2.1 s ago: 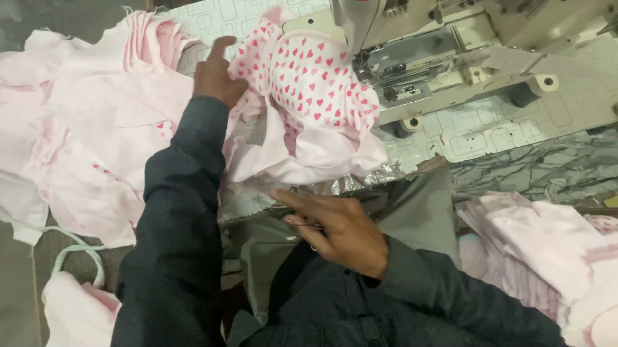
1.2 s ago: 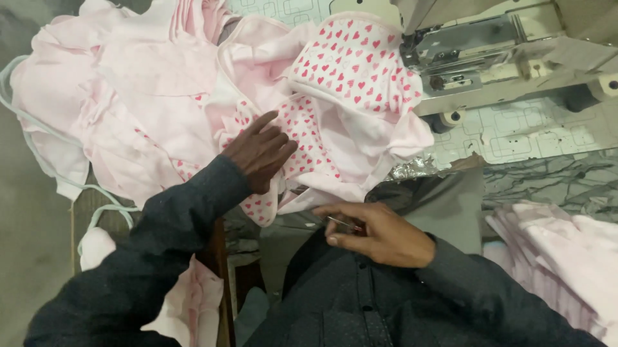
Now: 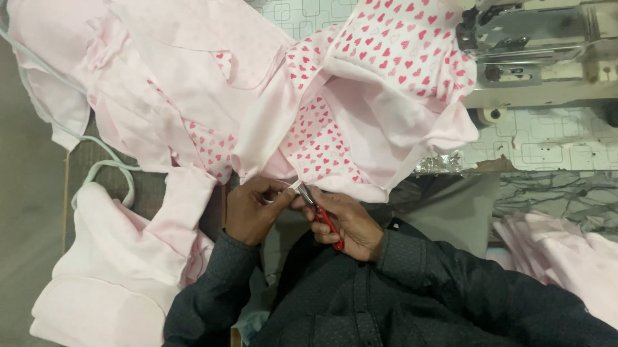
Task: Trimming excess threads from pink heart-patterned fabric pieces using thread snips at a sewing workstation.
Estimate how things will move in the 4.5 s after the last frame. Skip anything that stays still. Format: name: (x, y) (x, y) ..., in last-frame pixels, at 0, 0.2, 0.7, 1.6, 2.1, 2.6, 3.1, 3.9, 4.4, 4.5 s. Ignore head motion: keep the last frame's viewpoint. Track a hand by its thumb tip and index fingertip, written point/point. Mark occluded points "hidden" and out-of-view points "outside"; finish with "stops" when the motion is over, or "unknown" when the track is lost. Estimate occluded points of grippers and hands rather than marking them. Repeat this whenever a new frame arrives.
red-handled thread snips: (322, 214) (316, 212) (316, 206) (325, 182) (309, 179) (285, 84) (243, 58) (59, 256) (317, 241) (396, 235)
pink heart-patterned fabric piece: (273, 116) (271, 116) (272, 115) (269, 123) (271, 123) (226, 159) (192, 127) outside (187, 213) (187, 213)
left hand: (294, 190)/(287, 189) (300, 192)/(291, 189) (301, 195)/(295, 191) (298, 178)/(296, 172) (299, 180)/(297, 174) (169, 209)/(176, 221) (165, 115)/(139, 130) unknown
right hand: (313, 185)/(303, 206) (311, 181)/(299, 201) (306, 178)/(300, 199) (306, 189)/(307, 176) (309, 185)/(308, 181) (274, 92)/(273, 91) (238, 76)/(240, 35) (59, 234)/outside (299, 231)/(280, 210) (394, 217)/(379, 189)

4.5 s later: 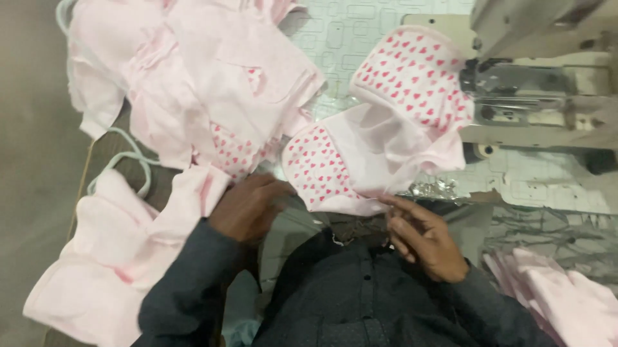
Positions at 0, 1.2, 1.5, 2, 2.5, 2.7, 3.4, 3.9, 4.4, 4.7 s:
red-handled thread snips: (394, 236) (446, 186) (459, 173) (449, 174) (513, 138) (515, 144) (475, 187) (493, 189) (519, 200) (526, 175)
pink heart-patterned fabric piece: (386, 125) (407, 139) (392, 138) (396, 138) (425, 142) (420, 135) (416, 121) (410, 137) (416, 143) (429, 122)
left hand: (285, 208)/(294, 193) (415, 143)/(394, 129) (360, 135)/(359, 97) (456, 108)/(475, 99) (442, 106)/(448, 86) (432, 80)/(447, 68) (407, 109)/(380, 110) (378, 149)/(405, 150) (420, 185)/(419, 156) (489, 122)/(454, 76)
right hand: (393, 219)/(382, 193) (434, 144)/(472, 138) (434, 155)/(437, 151) (432, 153)/(430, 148) (481, 137)/(482, 128) (478, 139)/(483, 129) (441, 164)/(472, 175) (481, 175)/(474, 166) (484, 191)/(478, 180) (490, 160)/(486, 150)

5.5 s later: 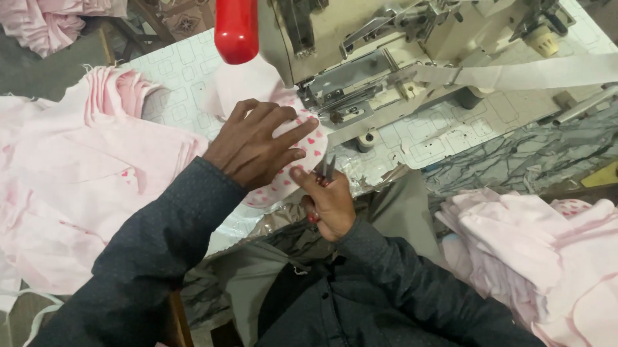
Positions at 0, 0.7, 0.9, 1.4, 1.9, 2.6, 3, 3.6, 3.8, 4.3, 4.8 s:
red-handled thread snips: (323, 181) (355, 152) (356, 155) (356, 153) (338, 161) (332, 160) (261, 188) (152, 182) (148, 203) (352, 176) (360, 149)
pink heart-patterned fabric piece: (275, 130) (269, 128) (265, 127) (269, 118) (266, 125) (249, 126) (216, 129) (221, 68) stops
pink heart-patterned fabric piece: hidden hidden hidden hidden hidden (129, 200) (129, 200) (115, 195) (116, 207) (279, 224) (291, 181)
left hand: (302, 149)/(313, 122) (308, 168)/(301, 112) (297, 162)/(292, 137) (296, 144)/(297, 120) (280, 120)/(277, 85) (289, 128)/(283, 89) (220, 164)/(227, 146) (66, 166)/(58, 164) (121, 206)/(113, 211) (298, 133)/(296, 134) (290, 109)/(278, 96)
right hand: (296, 172)/(308, 182) (323, 143)/(328, 141) (322, 147)/(331, 140) (321, 141)/(329, 139) (307, 157)/(314, 150) (302, 154)/(315, 158) (242, 196)/(239, 173) (127, 196)/(128, 162) (113, 240)/(117, 188) (320, 187)/(324, 186) (333, 147)/(333, 154)

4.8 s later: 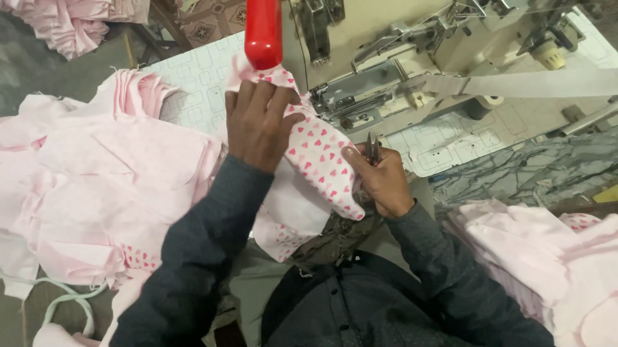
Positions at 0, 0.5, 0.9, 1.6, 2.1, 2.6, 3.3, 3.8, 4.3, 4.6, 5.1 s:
red-handled thread snips: (372, 154) (375, 152) (362, 153) (364, 158) (315, 193) (321, 192) (365, 161) (361, 159) (364, 175) (371, 178) (369, 172)
pink heart-patterned fabric piece: (304, 183) (311, 183) (295, 177) (244, 148) (268, 164) (274, 171) (291, 168) (287, 157) (285, 174) (282, 173) (271, 169)
left hand: (307, 114)/(296, 102) (318, 129)/(311, 116) (302, 104)/(301, 97) (170, 164)/(167, 122) (316, 159)/(331, 121) (312, 171)/(328, 125) (248, 208)/(263, 205) (283, 183)/(298, 172) (255, 241)/(267, 232) (236, 259)/(246, 264) (209, 241)/(228, 246)
right hand: (346, 152)/(346, 158) (351, 150)/(348, 152) (330, 146)/(333, 147) (334, 154)/(340, 152) (284, 191)/(298, 201) (292, 188)/(304, 198) (333, 151)/(335, 148) (332, 156)/(334, 149) (333, 181)/(338, 168) (340, 188)/(342, 173) (338, 183)/(340, 161)

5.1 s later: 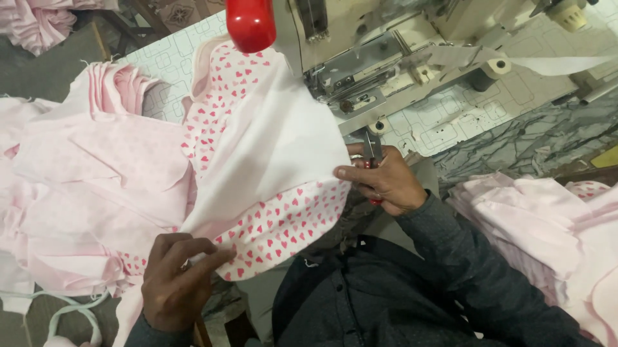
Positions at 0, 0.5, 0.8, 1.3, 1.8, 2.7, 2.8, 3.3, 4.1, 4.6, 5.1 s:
red-handled thread snips: (372, 159) (379, 146) (381, 150) (323, 191) (372, 132) (371, 121) (370, 126) (364, 196) (326, 172) (367, 171) (384, 136)
pink heart-patterned fabric piece: (266, 164) (261, 151) (255, 138) (255, 133) (278, 145) (264, 128) (263, 127) (247, 158) (277, 153) (297, 166) (301, 145)
left hand: (205, 249)/(227, 252) (192, 225)/(220, 225) (209, 208)/(222, 210) (214, 204)/(231, 208) (318, 222)/(341, 215) (303, 208)/(276, 202) (287, 198)/(258, 182) (225, 254)/(219, 248) (330, 241)/(312, 231) (306, 144)/(328, 115) (283, 120)/(296, 96)
right hand: (340, 173)/(340, 149) (345, 160)/(343, 139) (347, 152)/(344, 138) (305, 159)/(311, 166) (332, 129)/(341, 135) (335, 115)/(361, 125) (336, 123)/(356, 131) (338, 198)/(337, 193) (298, 177)/(318, 188) (339, 172)/(331, 175) (349, 150)/(352, 141)

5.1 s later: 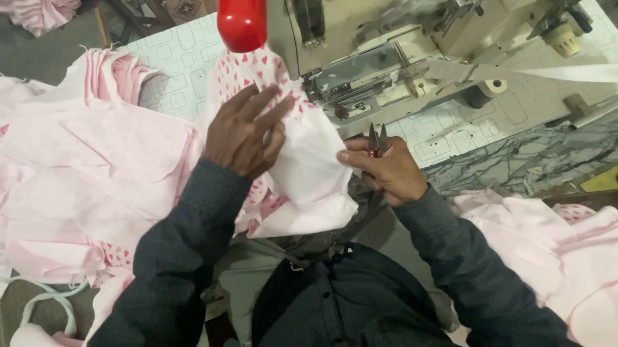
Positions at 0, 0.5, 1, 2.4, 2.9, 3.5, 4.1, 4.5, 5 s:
red-handled thread snips: (378, 147) (393, 151) hidden hidden (385, 192) (350, 237) (338, 234) (334, 230) (358, 231)
pink heart-patterned fabric piece: (259, 198) (259, 198) (205, 212) (233, 214) (271, 193) (301, 213) (297, 213) (297, 214) (290, 220)
pink heart-patterned fabric piece: (295, 149) (283, 136) (266, 142) (281, 142) (287, 136) (306, 148) (305, 150) (305, 149) (297, 147)
left hand: (278, 123)/(293, 101) (234, 186)/(224, 148) (258, 245)/(267, 235) (272, 223)/(275, 217) (331, 212)/(330, 205) (327, 237)/(324, 231) (326, 238)/(323, 233) (328, 237)/(326, 230) (322, 236)/(318, 224)
right hand: (341, 158)/(345, 149) (356, 144)/(358, 143) (294, 236)/(275, 210) (308, 218)/(305, 212) (376, 190)/(377, 179) (361, 239)/(354, 230) (347, 234)/(339, 227) (347, 236)/(341, 228) (346, 244)/(351, 222)

